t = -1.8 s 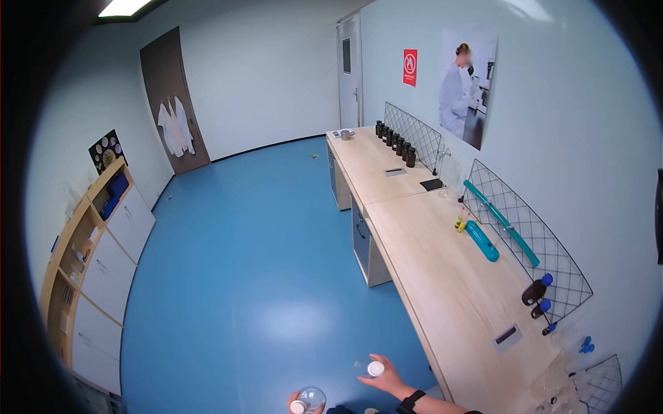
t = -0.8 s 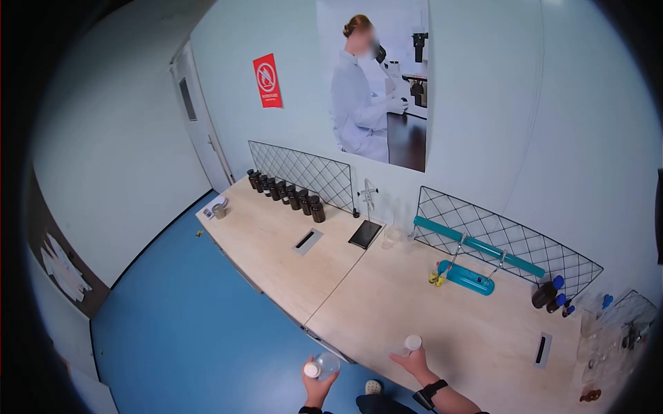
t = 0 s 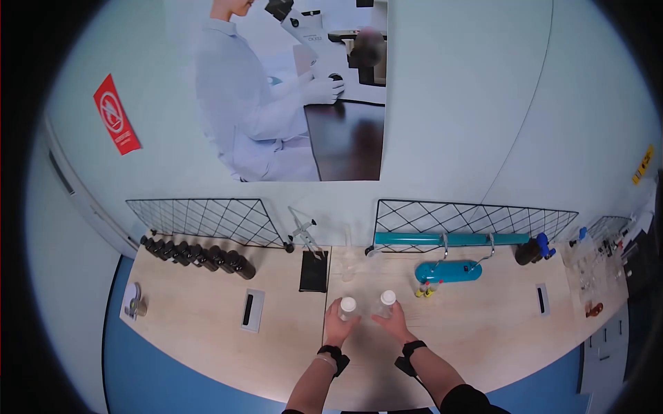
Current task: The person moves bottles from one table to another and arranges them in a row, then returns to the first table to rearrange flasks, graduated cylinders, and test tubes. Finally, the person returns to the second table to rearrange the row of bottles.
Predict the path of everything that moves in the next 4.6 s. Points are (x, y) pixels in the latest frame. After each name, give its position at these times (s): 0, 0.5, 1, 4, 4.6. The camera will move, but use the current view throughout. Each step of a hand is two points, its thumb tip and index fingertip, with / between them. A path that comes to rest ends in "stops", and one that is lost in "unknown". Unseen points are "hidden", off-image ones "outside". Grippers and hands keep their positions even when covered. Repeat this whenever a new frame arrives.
clear bottle with white cap: (347, 309) (344, 297) (344, 293) hidden hidden
left hand: (359, 318)/(342, 300) (354, 307)/(341, 288) (354, 306)/(334, 280) (611, 346)/(609, 347) (622, 294)/(619, 289)
right hand: (372, 317)/(385, 299) (365, 307)/(379, 294) (363, 308)/(382, 291) (597, 391)/(592, 397) (624, 305)/(624, 303)

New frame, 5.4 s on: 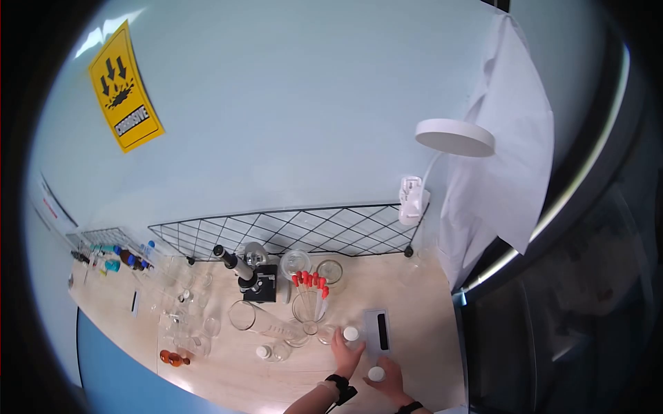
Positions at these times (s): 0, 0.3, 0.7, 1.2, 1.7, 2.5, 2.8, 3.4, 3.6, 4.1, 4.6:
clear bottle with white cap: (351, 336) (352, 342) (350, 378) outside outside outside (105, 400) (76, 326) (76, 314) (84, 290) (90, 281)
clear bottle with white cap: (377, 373) (389, 371) (418, 368) outside outside (107, 393) (97, 371) (82, 311) (82, 297) (88, 286) (91, 282)
left hand: (365, 344)/(339, 328) (367, 347)/(347, 333) (363, 384)/(346, 367) outside outside outside (107, 399)/(107, 401) (78, 328)/(77, 327) (78, 316)/(77, 313) (86, 294)/(86, 288) (91, 286)/(92, 279)
right hand: (364, 380)/(379, 359) (377, 379)/(392, 360) (397, 374)/(417, 359) outside outside (111, 400)/(106, 386) (99, 377)/(98, 364) (82, 316)/(84, 309) (81, 302)/(84, 296) (87, 290)/(91, 285) (90, 285)/(94, 280)

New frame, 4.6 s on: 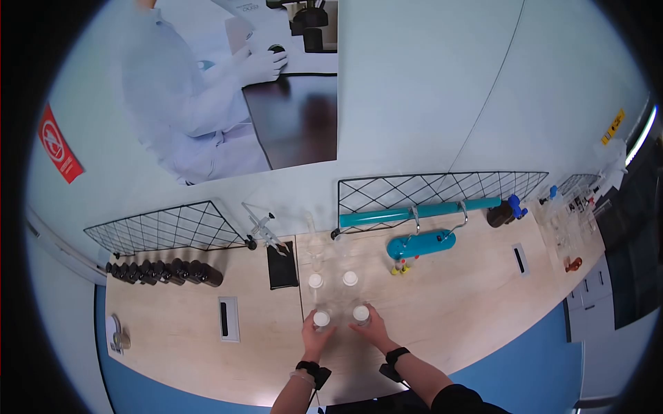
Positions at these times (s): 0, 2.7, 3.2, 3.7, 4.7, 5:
left hand: (334, 327)/(316, 311) (563, 341)/(560, 337) unknown
right hand: (351, 325)/(365, 303) (554, 367)/(551, 369) unknown

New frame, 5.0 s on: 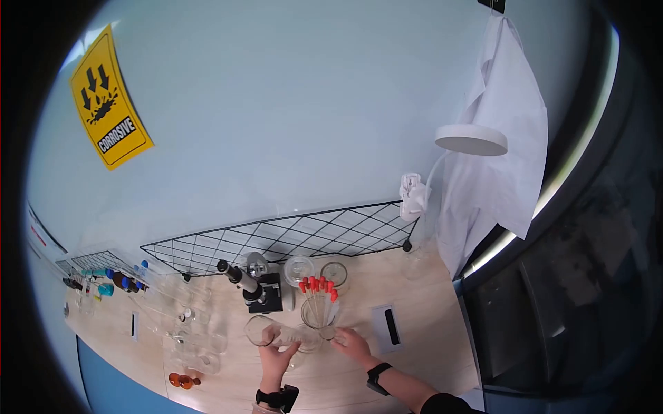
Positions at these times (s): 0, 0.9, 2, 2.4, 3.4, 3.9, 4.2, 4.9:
large glass graduated cylinder: (282, 335) (306, 361) (382, 254) (377, 251) (385, 261) stops
small glass graduated cylinder: (336, 335) (392, 340) (421, 287) (419, 288) hidden hidden hidden (424, 283)
left hand: (299, 345)/(277, 327) (329, 368)/(305, 349) (398, 261)/(382, 255) (394, 258)/(377, 251) (396, 286)/(369, 267) (373, 393)/(371, 387) (325, 399)/(320, 397) (287, 388)/(263, 364)
right hand: (334, 341)/(338, 329) (381, 344)/(383, 330) (417, 297)/(420, 293) (416, 298)/(419, 294) (415, 304)/(419, 296) (415, 325)/(425, 309) (410, 344)/(422, 330) (348, 406)/(363, 392)

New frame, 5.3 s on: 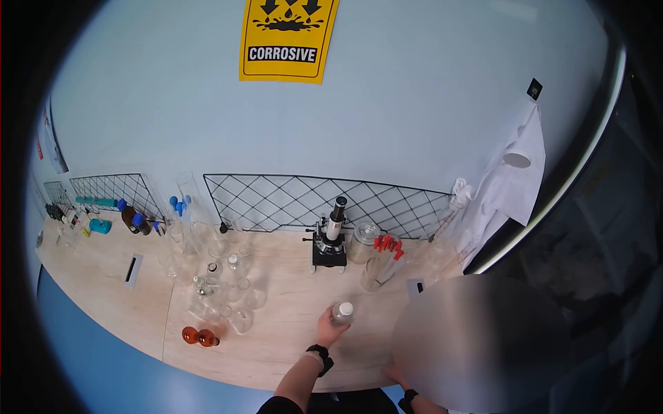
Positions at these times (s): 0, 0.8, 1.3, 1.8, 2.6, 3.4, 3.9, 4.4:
clear bottle with white cap: (341, 315) (356, 346) (380, 350) (428, 317) (405, 271) hidden hidden hidden
left hand: (349, 325)/(336, 307) (357, 366)/(360, 344) (373, 368)/(370, 340) (356, 368)/(345, 339) (352, 381)/(341, 344) (355, 377)/(343, 343) (346, 380)/(340, 350) outside/(309, 412)
right hand: (382, 369)/(394, 351) (361, 369)/(356, 334) (372, 372)/(377, 344) (420, 324)/(437, 306) (397, 275)/(409, 262) (401, 299)/(415, 283) (385, 371)/(388, 361) (372, 388)/(376, 375)

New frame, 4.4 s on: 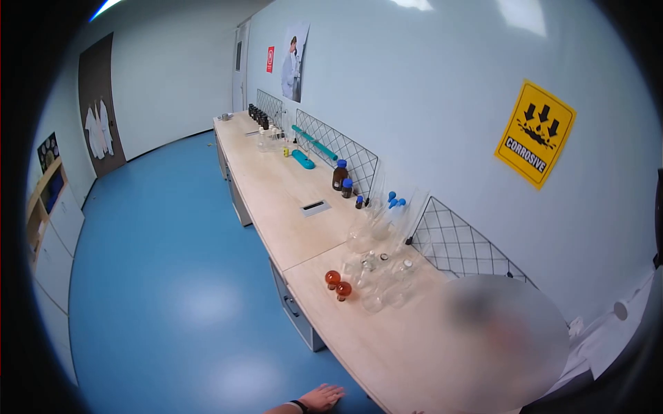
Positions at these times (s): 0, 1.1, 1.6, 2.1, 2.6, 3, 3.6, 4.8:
amber glass flask: (333, 278) (333, 278) (333, 278) (332, 279) (326, 279) (332, 310) (286, 316) (202, 206)
left hand: (331, 404)/(343, 394) (266, 336)/(268, 332) (309, 295)/(311, 284) (333, 288)/(336, 278) (326, 288)/(329, 285) (329, 321)/(333, 317) (292, 325)/(293, 319) (206, 212)/(206, 211)
right hand: outside/(413, 413) (332, 350)/(348, 340) (334, 314)/(348, 311) (334, 298)/(341, 300) (334, 300)/(342, 303) (343, 333)/(350, 336) (311, 337)/(318, 331) (237, 204)/(244, 204)

